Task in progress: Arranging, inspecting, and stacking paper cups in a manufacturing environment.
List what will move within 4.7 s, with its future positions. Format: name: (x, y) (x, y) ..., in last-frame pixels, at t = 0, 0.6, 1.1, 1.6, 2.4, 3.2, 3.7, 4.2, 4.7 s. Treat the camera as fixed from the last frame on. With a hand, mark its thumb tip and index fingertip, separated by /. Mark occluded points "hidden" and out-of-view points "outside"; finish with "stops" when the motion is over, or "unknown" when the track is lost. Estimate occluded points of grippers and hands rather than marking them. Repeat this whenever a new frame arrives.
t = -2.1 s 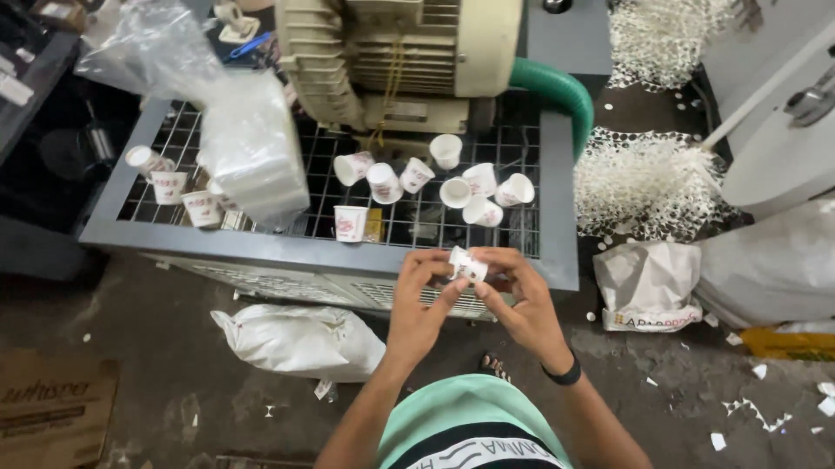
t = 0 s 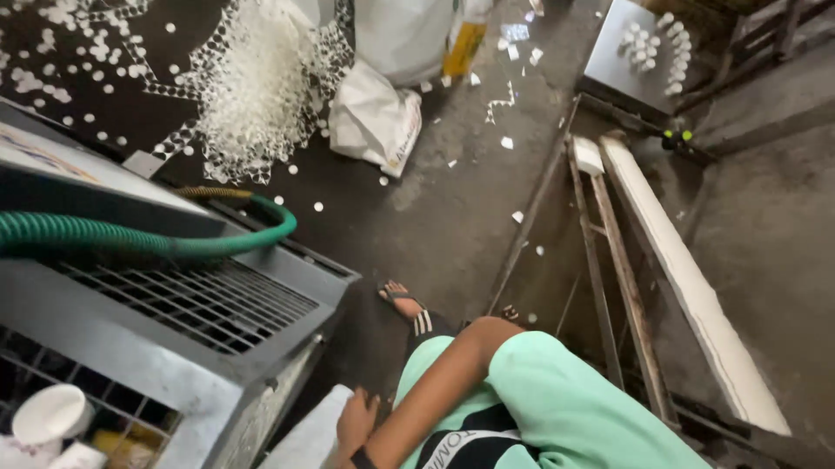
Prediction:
left hand: (377, 394)/(366, 392) outside outside outside outside outside outside outside outside

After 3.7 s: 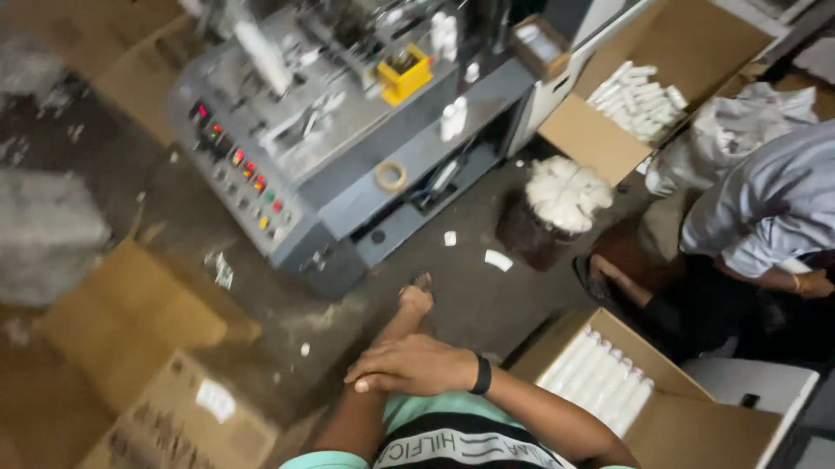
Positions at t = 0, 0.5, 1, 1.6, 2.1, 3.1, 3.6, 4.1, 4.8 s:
long stack of white paper cups: hidden outside outside outside outside outside outside outside (479, 49)
short stack of white paper cups: hidden hidden hidden hidden hidden (472, 11) (474, 30) stops
left hand: (430, 329)/(426, 309) (424, 213)/(416, 209) (450, 165)/(443, 169) outside outside (472, 49)/(456, 53) (496, 36)/(479, 45) (507, 41)/(487, 21) (486, 184)/(474, 196)
right hand: (367, 377)/(357, 369) (515, 102)/(520, 112) outside outside outside (466, 17)/(467, 6) (472, 84)/(469, 69) (494, 48)/(490, 55) (472, 85)/(480, 64)

